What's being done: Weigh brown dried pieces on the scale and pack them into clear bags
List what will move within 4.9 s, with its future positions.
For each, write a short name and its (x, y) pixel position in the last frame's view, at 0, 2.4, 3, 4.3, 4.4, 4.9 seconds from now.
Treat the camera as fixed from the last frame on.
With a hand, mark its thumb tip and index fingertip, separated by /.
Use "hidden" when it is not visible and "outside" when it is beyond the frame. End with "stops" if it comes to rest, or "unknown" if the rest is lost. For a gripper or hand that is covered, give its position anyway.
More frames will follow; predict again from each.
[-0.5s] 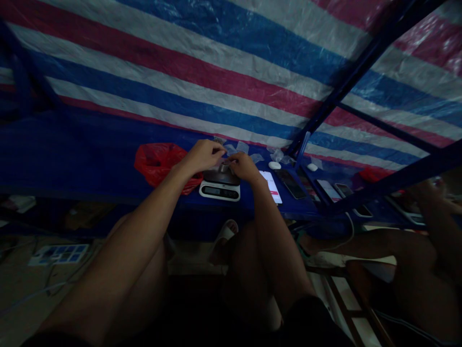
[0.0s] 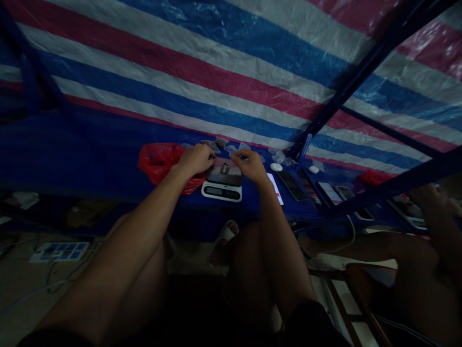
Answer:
left hand: (212, 160)/(215, 159) (177, 170)/(183, 168) (182, 166)/(187, 166) (216, 158)/(222, 157) (217, 158)/(223, 157) (224, 157)/(229, 156)
right hand: (231, 157)/(230, 159) (191, 166)/(188, 168) (223, 154)/(217, 154) (223, 157)/(218, 153) (224, 158)/(219, 154) (235, 151)/(227, 148)

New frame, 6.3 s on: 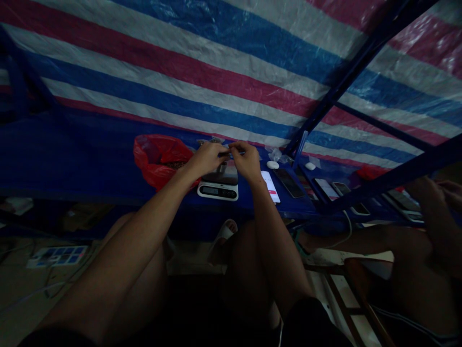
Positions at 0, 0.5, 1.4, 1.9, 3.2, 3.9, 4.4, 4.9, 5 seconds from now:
red plastic bag: (162, 161) (162, 161) (162, 161) (162, 161) (162, 161) (162, 161) (162, 161) (162, 169) (162, 170)
left hand: (228, 158)/(233, 156) (227, 160)/(230, 158) (188, 170)/(193, 171) (182, 180)/(187, 180) (225, 160)/(229, 160) (225, 129)/(226, 137) (207, 144)/(211, 146) (189, 153)/(181, 150) (187, 154)/(178, 152)
right hand: (232, 149)/(226, 148) (231, 151)/(225, 149) (232, 153)/(228, 154) (228, 154)/(224, 155) (230, 154)/(226, 155) (222, 148)/(221, 143) (229, 154)/(228, 155) (226, 157)/(224, 155) (226, 157)/(224, 155)

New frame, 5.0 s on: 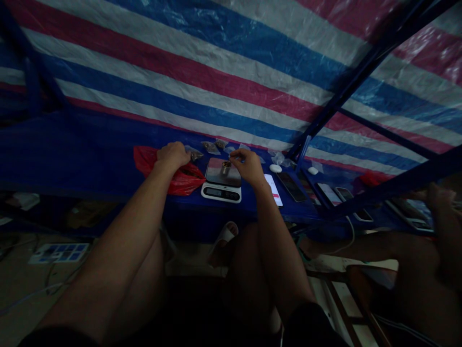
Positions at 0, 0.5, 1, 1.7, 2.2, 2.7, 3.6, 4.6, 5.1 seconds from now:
small clear weighing tray: (225, 169) (225, 169) (225, 169) (226, 169) (228, 164) (225, 161) (216, 149) (235, 147) (229, 169)
small clear zip bag of brown pieces: (194, 154) (194, 153) (196, 150) (208, 154) (213, 159) (212, 159) (207, 152) (202, 154) (205, 156)
left hand: (191, 155)/(182, 153) (189, 150)/(182, 152) (194, 136)/(192, 140) (217, 165)/(217, 153) (219, 170)/(222, 151) (219, 171)/(222, 153) (220, 159)/(219, 145) (212, 140)/(210, 132) (211, 131)/(217, 132)
right hand: (230, 159)/(228, 157) (231, 158)/(227, 157) (236, 157)/(232, 156) (230, 172)/(227, 161) (226, 168)/(225, 161) (220, 169)/(218, 159) (212, 150)/(213, 143) (237, 143)/(236, 142) (223, 168)/(223, 158)

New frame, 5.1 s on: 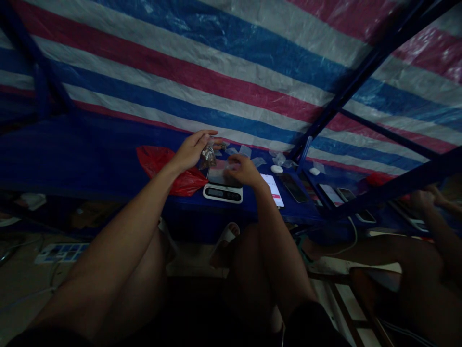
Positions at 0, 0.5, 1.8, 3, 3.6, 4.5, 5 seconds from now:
small clear zip bag of brown pieces: (207, 157) (214, 159) (221, 158) (213, 147) stops
left hand: (212, 133)/(219, 134) (223, 138)/(226, 130) (218, 142)/(217, 145) (211, 143)/(210, 135) (167, 151)/(161, 141) (176, 173)/(180, 173) (178, 180)/(175, 179)
right hand: (225, 169)/(225, 159) (214, 154)/(212, 151) (227, 146)/(228, 149) (251, 142)/(247, 145) (188, 185)/(179, 178) (187, 183)/(181, 182) (179, 182)/(179, 177)

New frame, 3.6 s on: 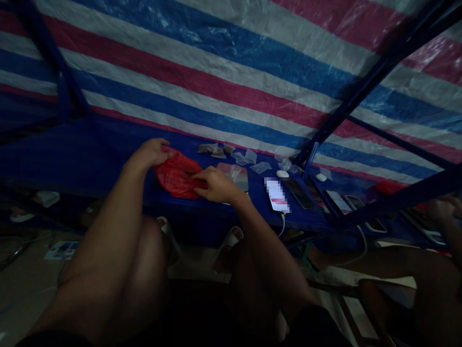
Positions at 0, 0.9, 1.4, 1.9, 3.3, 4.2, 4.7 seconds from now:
red plastic bag: (178, 174) (179, 172) (181, 172) (186, 170) stops
left hand: (176, 154)/(170, 145) (184, 176)/(188, 176) (186, 183)/(183, 182) (185, 175)/(190, 177) (194, 172)/(200, 173) (232, 166)/(238, 161) (235, 167)/(243, 165)
right hand: (195, 188)/(188, 181) (194, 186)/(189, 185) (187, 184)/(187, 180) (198, 174)/(193, 173) (237, 167)/(232, 165) (245, 178)/(240, 179) (248, 175)/(243, 177)

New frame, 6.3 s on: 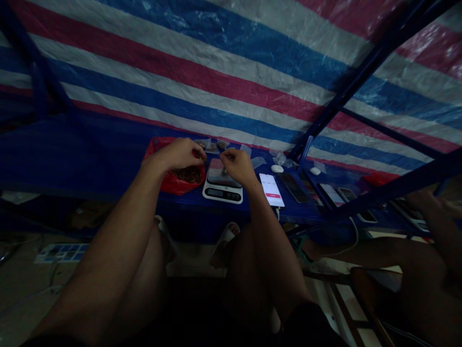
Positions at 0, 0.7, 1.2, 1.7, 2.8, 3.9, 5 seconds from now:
left hand: (201, 162)/(206, 161) (228, 163)/(234, 163) (228, 158)/(236, 158) (227, 156)/(235, 156) unknown
right hand: (221, 156)/(217, 159) (236, 160)/(232, 161) (234, 160)/(233, 164) (234, 162)/(232, 163) (231, 154)/(232, 161) (234, 157)/(233, 162) (234, 172)/(230, 175)

